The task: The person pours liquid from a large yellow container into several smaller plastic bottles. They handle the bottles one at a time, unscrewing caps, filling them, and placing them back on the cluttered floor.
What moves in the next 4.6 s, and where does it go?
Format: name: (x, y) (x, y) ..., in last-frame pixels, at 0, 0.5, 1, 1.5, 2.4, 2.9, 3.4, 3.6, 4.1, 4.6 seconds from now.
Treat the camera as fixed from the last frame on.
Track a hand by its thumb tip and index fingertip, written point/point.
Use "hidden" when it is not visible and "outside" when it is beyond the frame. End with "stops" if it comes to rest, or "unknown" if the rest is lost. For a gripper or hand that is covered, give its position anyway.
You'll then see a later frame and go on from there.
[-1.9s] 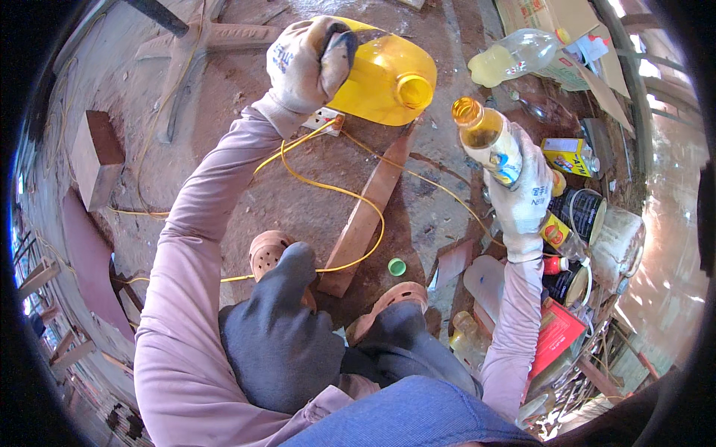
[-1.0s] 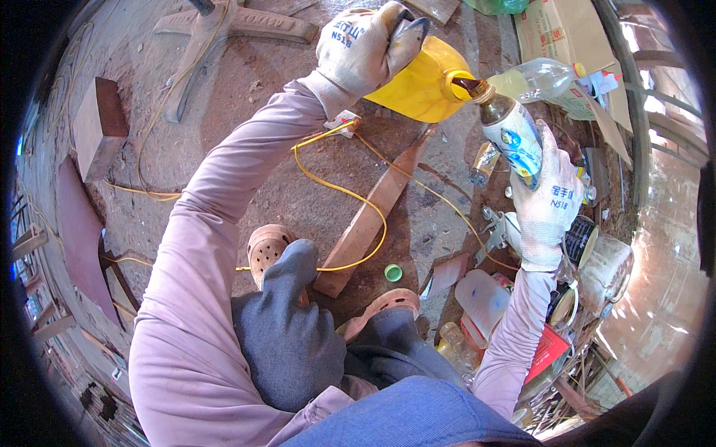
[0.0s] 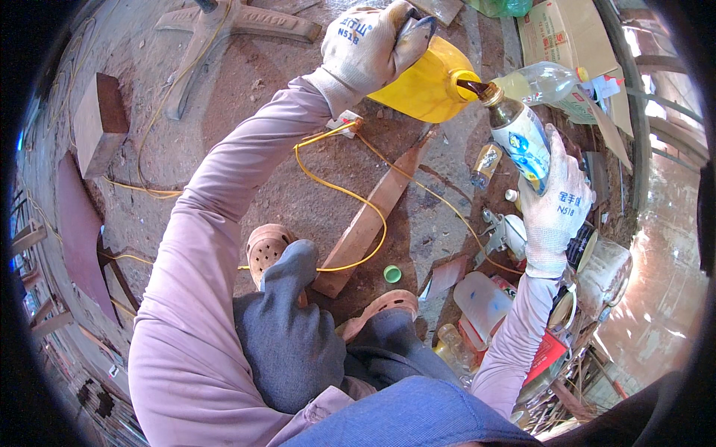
yellow plastic jerrycan: (425, 84) (426, 84) (424, 83) (426, 82) (423, 71) (420, 68) (421, 65) (424, 66) (415, 54) (420, 55)
small Revive bottle with white and blue label: (521, 137) (523, 138) (525, 140) (533, 132) (547, 88) (545, 67) (545, 49) (550, 51) (532, 74) (543, 50)
left hand: (418, 30)/(408, 24) (421, 31)/(409, 25) (420, 31)/(411, 28) (421, 29)/(410, 20) (432, 11)/(417, 0) (433, 4)/outside outside outside outside outside
right hand: (531, 178)/(553, 128) (539, 182)/(559, 130) (537, 184)/(558, 130) (553, 181)/(567, 119) (594, 123)/(573, 63) (602, 82)/(564, 32) (591, 64)/(548, 6) (588, 62)/(554, 15) (565, 99)/(554, 57) (566, 43)/(562, 32)

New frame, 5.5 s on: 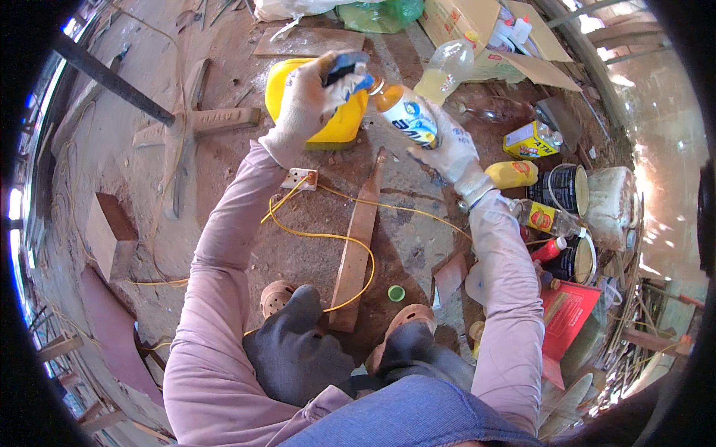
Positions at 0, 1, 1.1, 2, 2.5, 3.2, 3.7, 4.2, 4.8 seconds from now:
small Revive bottle with white and blue label: (409, 116) (426, 225) (423, 224) (423, 246) (402, 215) (465, 33) hidden hidden hidden
small white bottle cap: (374, 85) (421, 180) (420, 177) (415, 184) (384, 149) hidden hidden hidden hidden
clear yellow-capped bottle of pale liquid: (445, 69) (445, 69) (445, 69) (445, 69) (445, 69) (445, 69) (476, 113) (519, 121) (523, 136)
left hand: (359, 79)/(357, 64) (414, 187)/(424, 167) (413, 185)/(422, 166) (406, 178)/(418, 170) (373, 143)/(389, 135) (389, 185)/(394, 173) (382, 200)/(389, 193) (402, 215)/(411, 208) (393, 208)/(399, 202)
right hand: (412, 150)/(426, 99) (421, 267)/(432, 209) (417, 265)/(431, 207) (410, 285)/(403, 232) (417, 270)/(414, 238) (460, 44)/(472, 31) (528, 136)/(523, 141) (570, 151)/(564, 155) (553, 118)/(566, 116)

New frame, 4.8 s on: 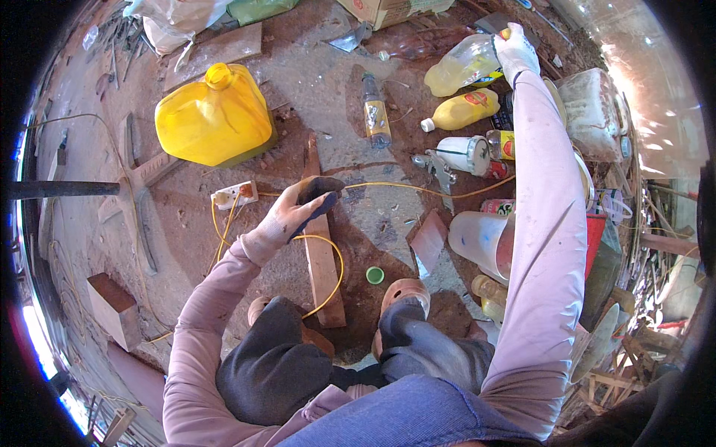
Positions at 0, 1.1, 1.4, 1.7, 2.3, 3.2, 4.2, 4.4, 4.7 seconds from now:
yellow plastic jerrycan: (215, 116) (238, 116) (262, 92) (282, 82) (276, 78) stops
large clear red-capped bottle with some yellow liquid: hidden (523, 319) (523, 319) (523, 319) (523, 319) (550, 364) (447, 152) (398, 220) (403, 261)
left hand: (326, 198)/(335, 186) (185, 99)/(179, 84) (201, 70)/(193, 58) (218, 56)/(210, 40) (203, 58)/(183, 38) (519, 251)/(550, 248) (377, 101)/(380, 96) (391, 224)/(403, 180) (387, 276)/(408, 221)
right hand: (492, 33)/(508, 27) (595, 232)/(607, 219) (579, 217)/(593, 205) (594, 228)/(611, 218) (571, 383)/(578, 384) (591, 390)/(592, 384) (502, 158)/(520, 173) (402, 184)/(429, 186) (404, 240)/(430, 232)

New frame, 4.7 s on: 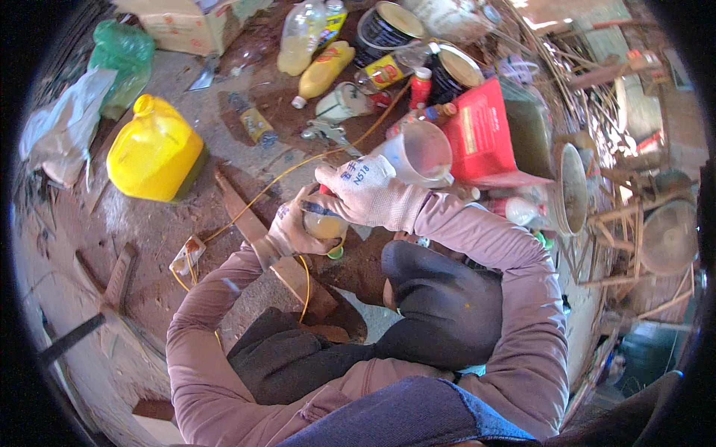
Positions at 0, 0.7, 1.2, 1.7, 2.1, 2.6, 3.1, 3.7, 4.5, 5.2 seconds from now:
large clear red-capped bottle with some yellow liquid: (323, 217) (224, 112) (214, 118) (227, 114) stops
red open-topped square metal tin: (498, 134) (508, 134) (496, 132) (512, 133) (535, 142) (538, 141) (526, 140) (524, 138) (524, 131) (524, 132)
dirty white plastic bucket: (563, 190) (563, 190) (563, 190) (563, 190) (563, 190) (535, 195) (550, 230) (567, 222) stops
yellow-capped bottle of orange liquid: hidden hidden hidden hidden (535, 152) (535, 152) (535, 152) (535, 152) (533, 137) (528, 108)
left hand: (333, 241)/(323, 187) (232, 115)/(192, 100) (239, 141)/(212, 130) (260, 167)/(233, 145) (423, 110)/(422, 99) (473, 139)/(473, 132) (449, 141)/(452, 138) (450, 141)/(449, 141) (457, 155)/(467, 150) (460, 159)/(470, 151)
right hand: (313, 200)/(334, 182) (480, 164)/(496, 167) (484, 172)/(499, 168) (476, 173)/(489, 165) (518, 177)/(546, 162) (561, 230)/(557, 226) (566, 270)/(563, 266) (543, 162)/(551, 153) (547, 119)/(551, 123) (523, 110)/(527, 107)

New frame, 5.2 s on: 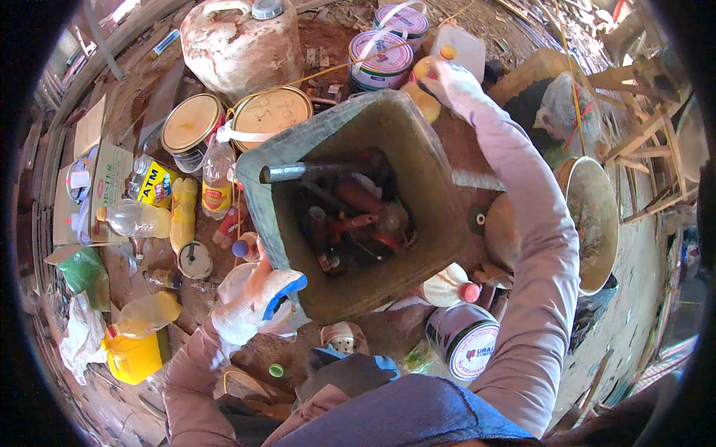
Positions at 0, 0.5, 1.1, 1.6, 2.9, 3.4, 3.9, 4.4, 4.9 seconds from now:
red open-topped square metal tin: (350, 205) (371, 207) (486, 173) (498, 173) (487, 193) (472, 190) stops
red-capped bottle of orange liquid: (422, 101) (373, 129) stops
left hand: (286, 296)/(296, 277) (294, 298)/(304, 284) (489, 179)/(472, 172) (503, 156)/(494, 161) (408, 178)/(400, 167) (445, 344)/(450, 285) (436, 354)/(446, 302) (417, 354)/(426, 315) (384, 350)/(386, 316)
right hand: (421, 83)/(428, 71) (408, 124)/(412, 115) (554, 106)/(556, 111) (544, 203)/(555, 193) (470, 240)/(469, 218) (469, 244)/(478, 218) (469, 247)/(475, 218) (474, 239)/(474, 212) (484, 251)/(475, 218)

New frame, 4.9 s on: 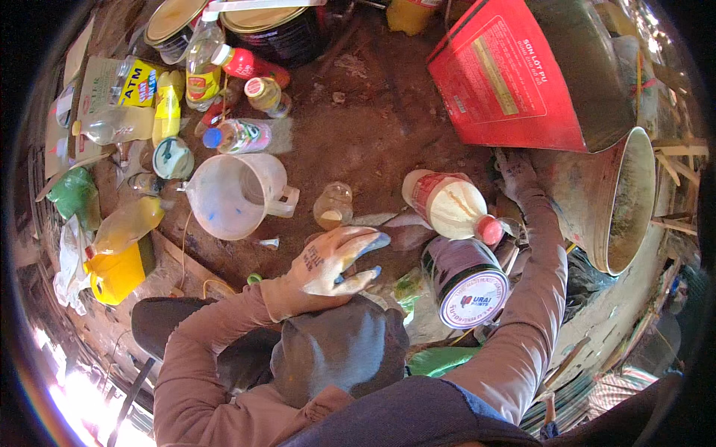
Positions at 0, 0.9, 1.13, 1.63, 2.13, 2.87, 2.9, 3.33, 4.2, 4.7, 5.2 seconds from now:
yellow plastic jerrycan: (117, 273) (117, 273) (117, 273) (117, 273) (117, 273) (117, 273) (117, 273) (117, 273) (109, 284) (112, 269) (93, 303)
black grinding disc: hidden (635, 219) (625, 207) hidden hidden hidden hidden hidden hidden hidden hidden
red-capped bottle of white liquid: (451, 206) (451, 206) (451, 206) (426, 162) (417, 26) (417, 35) (420, 34) (279, 91) stops
clear contoured bottle with beige cap: (333, 206) (333, 206) (332, 201) (329, 188) (280, 102) (88, 203) (85, 216) (84, 265) (60, 235) (74, 235) (65, 236)
left hand: (371, 275)/(379, 234) (351, 247)/(353, 181) (333, 247)/(343, 195) (323, 186)/(316, 158) (213, 69)/(221, 59) (43, 205)/(51, 192) (42, 216)/(48, 203) (45, 270)/(47, 256) (96, 274)/(96, 272) (89, 253)/(91, 253) (90, 255)/(59, 244)
right hand: (500, 183)/(497, 143) (648, 222)/(652, 214) (627, 230)/(652, 210) (446, 133)/(466, 128) outside outside outside (261, 29)/outside (70, 252)/(57, 232) (84, 255)/(72, 233) (74, 248)/(65, 233)

